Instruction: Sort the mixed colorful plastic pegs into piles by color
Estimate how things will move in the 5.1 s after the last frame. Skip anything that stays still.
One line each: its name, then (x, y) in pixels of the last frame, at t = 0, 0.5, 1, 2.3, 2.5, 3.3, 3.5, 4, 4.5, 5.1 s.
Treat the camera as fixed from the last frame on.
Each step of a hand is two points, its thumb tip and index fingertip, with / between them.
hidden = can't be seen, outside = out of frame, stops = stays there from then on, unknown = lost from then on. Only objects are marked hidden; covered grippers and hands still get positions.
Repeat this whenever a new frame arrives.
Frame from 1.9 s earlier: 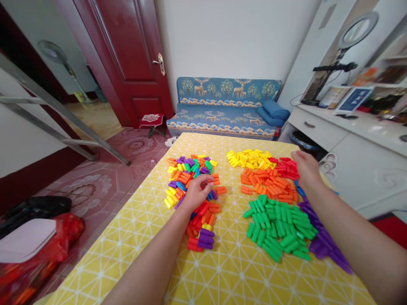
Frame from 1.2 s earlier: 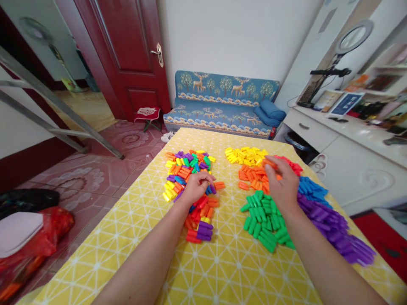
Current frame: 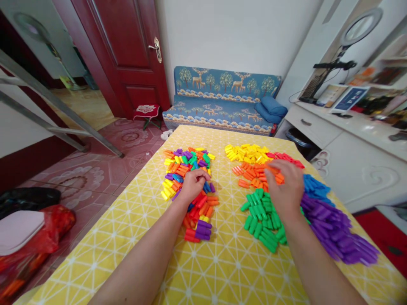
orange plastic peg: (213, 201) (211, 202) (276, 153) (244, 158) (256, 141) hidden hidden hidden hidden hidden
red plastic peg: (192, 236) (192, 236) (192, 236) (192, 236) (192, 236) (189, 237) (188, 220) (209, 180) (205, 173) (217, 188)
purple plastic peg: (203, 230) (203, 230) (203, 230) (203, 230) (203, 230) (202, 232) (202, 214) (216, 184) (213, 185) (208, 187)
yellow plastic peg: (204, 219) (204, 219) (204, 219) (204, 219) (204, 219) (201, 221) (208, 206) (203, 223) (198, 243) (198, 243)
orange plastic peg: (207, 211) (207, 211) (207, 211) (207, 211) (207, 211) (202, 213) (202, 215) (205, 221) (208, 230) (208, 230)
left hand: (201, 181)/(208, 182) (200, 181)/(208, 182) (201, 181)/(208, 182) (200, 182)/(210, 183) (201, 183)/(210, 183) (200, 182)/(210, 182) (201, 180)/(209, 181) (208, 175)/(211, 171) (212, 178)/(211, 178) (218, 192)/(220, 189)
right hand: (275, 169)/(278, 162) (214, 203)/(205, 196) (267, 165)/(273, 149) (244, 160)/(247, 157) (254, 147)/(258, 138) (201, 237)/(202, 203) (199, 219)/(204, 193) (212, 188)/(219, 183) (215, 191)/(211, 198) (217, 189)/(218, 186)

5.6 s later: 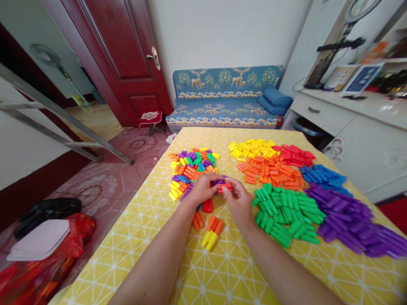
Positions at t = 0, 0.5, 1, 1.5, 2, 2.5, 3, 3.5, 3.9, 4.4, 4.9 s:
red plastic peg: (225, 187) (289, 150) hidden hidden hidden hidden hidden hidden hidden hidden hidden
purple plastic peg: (218, 182) (217, 181) (222, 180) (225, 186) (337, 195) hidden hidden hidden hidden hidden hidden
red plastic peg: hidden hidden hidden hidden hidden (206, 193) (206, 193) (206, 193) (206, 193) (214, 187) (220, 187)
left hand: (223, 187)/(227, 181) (225, 186)/(227, 181) (222, 181)/(224, 176) (226, 189)/(221, 187) (223, 182)/(223, 185) (207, 169)/(213, 177) (199, 166)/(206, 174) (201, 166)/(207, 175) (202, 166)/(207, 174) (202, 166)/(207, 174) (221, 179)/(222, 178)
right hand: (225, 189)/(225, 180) (295, 139)/(295, 143) (231, 187)/(234, 173) (220, 192)/(225, 178) (319, 194)/(334, 178) (303, 206)/(304, 187) (219, 191)/(215, 185) (222, 186)/(223, 181) (231, 179)/(224, 176) (218, 187)/(219, 184) (222, 184)/(219, 183)

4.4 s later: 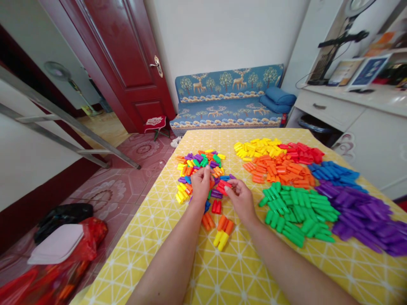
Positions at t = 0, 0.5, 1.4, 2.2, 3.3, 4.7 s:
yellow plastic peg: (221, 241) (221, 241) (221, 241) (223, 198) (227, 211) (227, 211)
red plastic peg: (223, 186) (228, 186) (303, 149) hidden hidden hidden
blue plastic peg: (225, 178) (225, 178) (225, 178) (225, 178) (228, 188) hidden
red plastic peg: (217, 207) (217, 207) (217, 207) (214, 194) (216, 202) (216, 202)
left hand: (209, 167)/(215, 175) (229, 179)/(230, 178) (223, 174)/(224, 178) (211, 167)/(212, 169) (221, 192)/(222, 185) (222, 182)/(224, 178)
right hand: (226, 187)/(227, 184) (230, 184)/(227, 183) (304, 139)/(306, 137) (216, 199)/(215, 192) (227, 192)/(223, 182) unknown

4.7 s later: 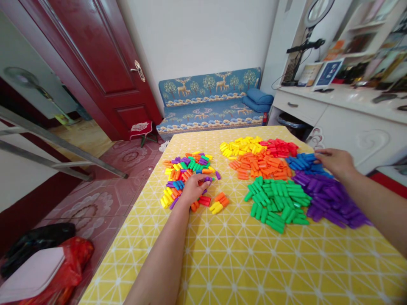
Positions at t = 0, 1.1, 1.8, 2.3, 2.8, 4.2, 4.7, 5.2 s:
yellow plastic peg: (216, 208) (216, 208) (216, 208) (213, 208) (216, 196) (206, 202) (206, 200) (213, 183)
orange plastic peg: (222, 200) (222, 200) (222, 200) (217, 201) (210, 188) (217, 203) (217, 201) (216, 198)
purple plastic peg: (207, 180) (213, 187) (323, 184) hidden hidden hidden hidden hidden

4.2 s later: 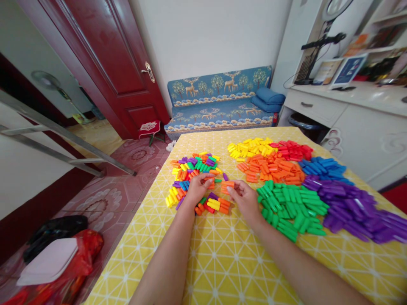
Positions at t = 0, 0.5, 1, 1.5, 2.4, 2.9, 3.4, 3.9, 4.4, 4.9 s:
yellow plastic peg: (214, 204) (214, 202) (220, 185) (211, 185) (217, 185) (217, 185) (217, 185) (217, 185) hidden hidden
orange plastic peg: (225, 206) (225, 204) (224, 200) (223, 197) hidden hidden hidden hidden hidden hidden
orange plastic peg: hidden hidden hidden hidden (208, 193) (226, 188) (224, 191) (222, 193) hidden hidden
left hand: (214, 180)/(215, 176) (214, 177)/(213, 185) (223, 189)/(224, 184) (211, 176)/(210, 183) (211, 174)/(211, 181) (217, 189)/(224, 182) (215, 184)/(221, 181) (216, 181)/(219, 180) stops
right hand: (230, 185)/(231, 181) (217, 206)/(217, 195) (226, 190)/(221, 187) (225, 194)/(222, 195) (220, 196)/(221, 184) (228, 189)/(229, 182) (226, 192)/(227, 185) (225, 195)/(224, 186) (228, 190)/(226, 187) (225, 191)/(228, 181)

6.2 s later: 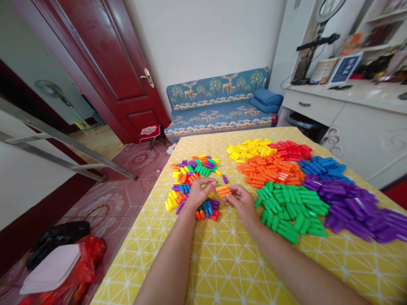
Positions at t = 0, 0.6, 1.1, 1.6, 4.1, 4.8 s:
green plastic peg: hidden (200, 206) (200, 206) (200, 206) (200, 206) (219, 213)
left hand: (216, 183)/(218, 187) (199, 173)/(205, 176) (181, 168)/(186, 169) (197, 181)/(193, 174) (205, 192)/(207, 193) (206, 193)/(208, 195)
right hand: (225, 193)/(227, 191) (207, 222)/(204, 201) (213, 204)/(211, 197) (214, 201)/(217, 183) (359, 168)/(362, 169) (219, 215)/(218, 201)

